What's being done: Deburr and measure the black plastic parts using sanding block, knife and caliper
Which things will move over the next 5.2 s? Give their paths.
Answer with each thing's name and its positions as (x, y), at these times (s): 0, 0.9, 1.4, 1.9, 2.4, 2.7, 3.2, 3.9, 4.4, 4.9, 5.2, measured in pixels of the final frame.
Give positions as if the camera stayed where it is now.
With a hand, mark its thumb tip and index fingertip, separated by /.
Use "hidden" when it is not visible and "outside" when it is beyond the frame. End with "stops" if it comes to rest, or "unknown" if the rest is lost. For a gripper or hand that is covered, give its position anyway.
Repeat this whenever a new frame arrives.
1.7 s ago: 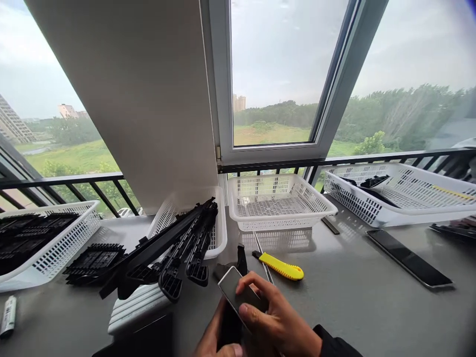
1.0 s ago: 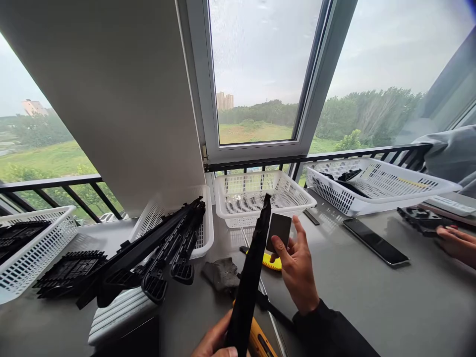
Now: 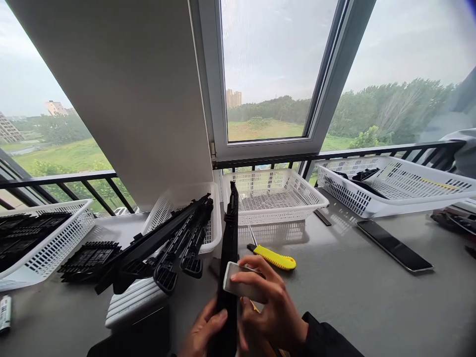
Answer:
long black plastic part: (229, 268) (233, 267) (227, 273) (228, 272) (229, 274) (234, 270) (230, 274) (225, 276) (232, 280) (235, 280) (236, 280)
gray sanding block: (242, 282) (250, 265) (245, 275) (240, 297) (236, 308) (242, 290) (243, 285) (241, 281) (253, 264) (239, 304) (253, 271)
left hand: (225, 310)/(235, 300) (228, 311)/(240, 289) (218, 303)/(239, 306) (213, 296)/(231, 282) (214, 302)/(223, 288) (218, 302)/(231, 284) (217, 298)/(234, 277) (213, 292)/(223, 272) (220, 299)/(237, 286) unknown
right hand: (252, 295)/(233, 279) (258, 280)/(242, 267) (254, 291)/(237, 277) (249, 318)/(228, 300) (249, 323)/(224, 306) (250, 307)/(231, 289) (253, 295)/(234, 281) (252, 296)/(233, 280) (260, 278)/(245, 264) (253, 317)/(229, 302) (261, 284)/(245, 267)

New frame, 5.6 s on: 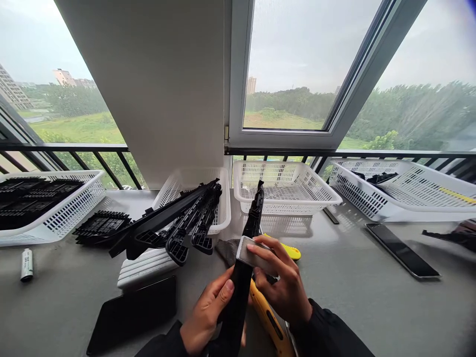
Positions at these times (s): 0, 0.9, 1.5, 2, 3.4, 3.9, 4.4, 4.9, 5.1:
long black plastic part: (243, 266) (243, 259) (238, 255) (237, 251) (237, 230) (235, 231) (234, 228) (237, 228) (240, 228)
gray sanding block: (255, 255) (266, 255) (265, 259) (244, 285) (242, 268) (250, 266) (248, 276) (252, 265) (249, 266)
left hand: (231, 278)/(244, 262) (227, 281)/(242, 269) (226, 277)/(237, 262) (224, 271)/(228, 258) (226, 265)/(232, 255) (223, 262)/(227, 253) (222, 261)/(224, 251) (226, 264)/(227, 253) (227, 266)/(230, 255)
right hand: (261, 267)/(249, 249) (267, 241)/(262, 250) (266, 244)/(263, 255) (249, 263)/(244, 275) (248, 278)/(237, 270) (255, 283)/(239, 272) (256, 295)/(237, 283) (254, 275)/(244, 263) (252, 276)/(242, 264)

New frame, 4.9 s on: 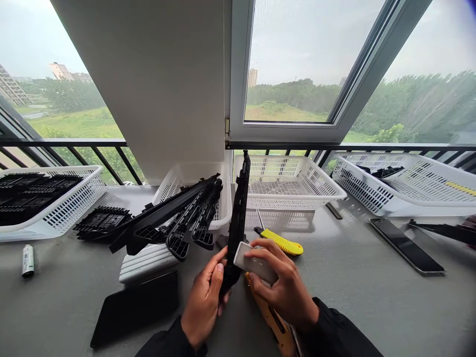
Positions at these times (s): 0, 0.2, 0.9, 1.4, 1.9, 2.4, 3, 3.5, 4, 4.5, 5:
long black plastic part: (237, 223) (241, 223) (239, 223) (240, 222) (242, 223) (248, 224) (250, 231) (247, 225) stops
gray sanding block: (253, 261) (250, 261) (254, 260) (257, 268) (256, 285) (256, 275) (262, 262) (249, 273) (255, 264) (251, 274) (255, 270)
left hand: (227, 260)/(228, 248) (227, 262)/(230, 251) (226, 259)/(228, 247) (226, 261)/(231, 247) (227, 262)/(232, 248) (230, 268)/(236, 252) (237, 270)/(242, 261) (245, 285)/(242, 269) (246, 291)/(242, 281) (248, 300)/(247, 286) (242, 292)/(241, 275)
right hand: (255, 270)/(245, 259) (253, 272)/(243, 259) (259, 272)/(245, 263) (261, 254)/(252, 258) (250, 268)/(250, 275) (255, 259)/(252, 266) (260, 247)/(259, 256) (253, 283)/(243, 279) (258, 276)/(249, 274) (256, 282)/(245, 278) (261, 283)/(249, 283)

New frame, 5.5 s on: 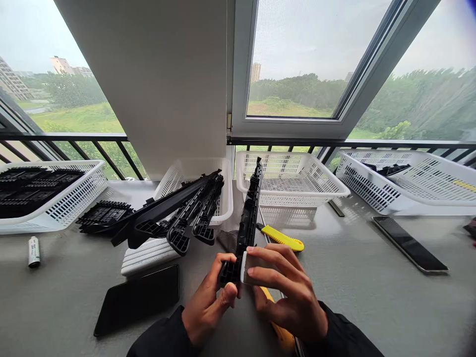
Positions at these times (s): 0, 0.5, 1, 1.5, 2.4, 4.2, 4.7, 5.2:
long black plastic part: (248, 220) (249, 222) (246, 219) (233, 206) (234, 207) (123, 239) (123, 197) (212, 205)
gray sanding block: (254, 270) (251, 293) (254, 280) (239, 302) (247, 272) (246, 287) (244, 290) (252, 282)
left hand: (234, 285)/(237, 268) (242, 289)/(247, 277) (247, 292)/(249, 284) (234, 282)/(240, 262) (214, 260)/(218, 249) (222, 264)/(228, 247) (219, 261)/(223, 235) (231, 269)/(239, 249)
right hand: (261, 277)/(250, 280) (258, 302)/(241, 297) (255, 290)/(240, 286) (242, 300)/(236, 298) (253, 278)/(239, 272) (247, 293)/(237, 284) (245, 298)/(236, 285) (253, 287)/(243, 275)

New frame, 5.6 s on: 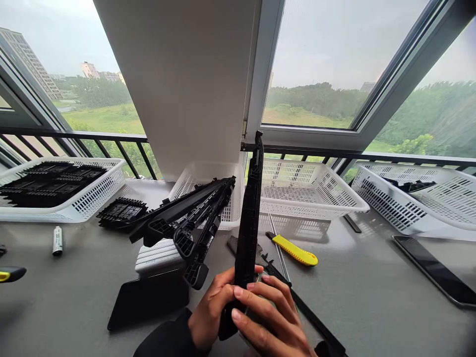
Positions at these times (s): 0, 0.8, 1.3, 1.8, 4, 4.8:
long black plastic part: (248, 228) (248, 233) (237, 235) (232, 233) hidden (242, 234)
gray sanding block: (259, 302) (259, 316) (261, 309) (259, 319) (329, 252) (329, 269)
orange rotary tool: (281, 318) (281, 318) (281, 318) (281, 318) (281, 318) (284, 300)
left hand: (236, 284)/(254, 271) (236, 276)/(257, 270) (242, 271)/(258, 282) (238, 268)/(252, 280) unknown
right hand: (249, 330)/(235, 317) (245, 344)/(244, 293) (242, 338)/(245, 291) outside/(241, 298) (300, 241)/(305, 227) (292, 299)/(269, 276)

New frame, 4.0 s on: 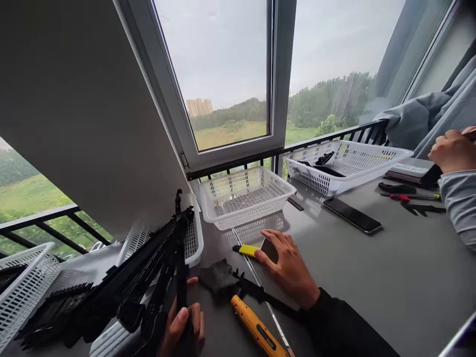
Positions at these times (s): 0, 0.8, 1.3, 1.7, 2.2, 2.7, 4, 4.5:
long black plastic part: hidden (202, 271) (207, 274) (219, 269) (239, 269) (251, 280) (241, 273) hidden
gray sanding block: (269, 252) (273, 268) stops
orange rotary tool: (259, 330) (257, 318) (265, 305) (270, 295) (277, 283) (298, 265) (280, 290) (301, 264)
right hand: (256, 250)/(257, 234) (257, 314)/(243, 299) unknown

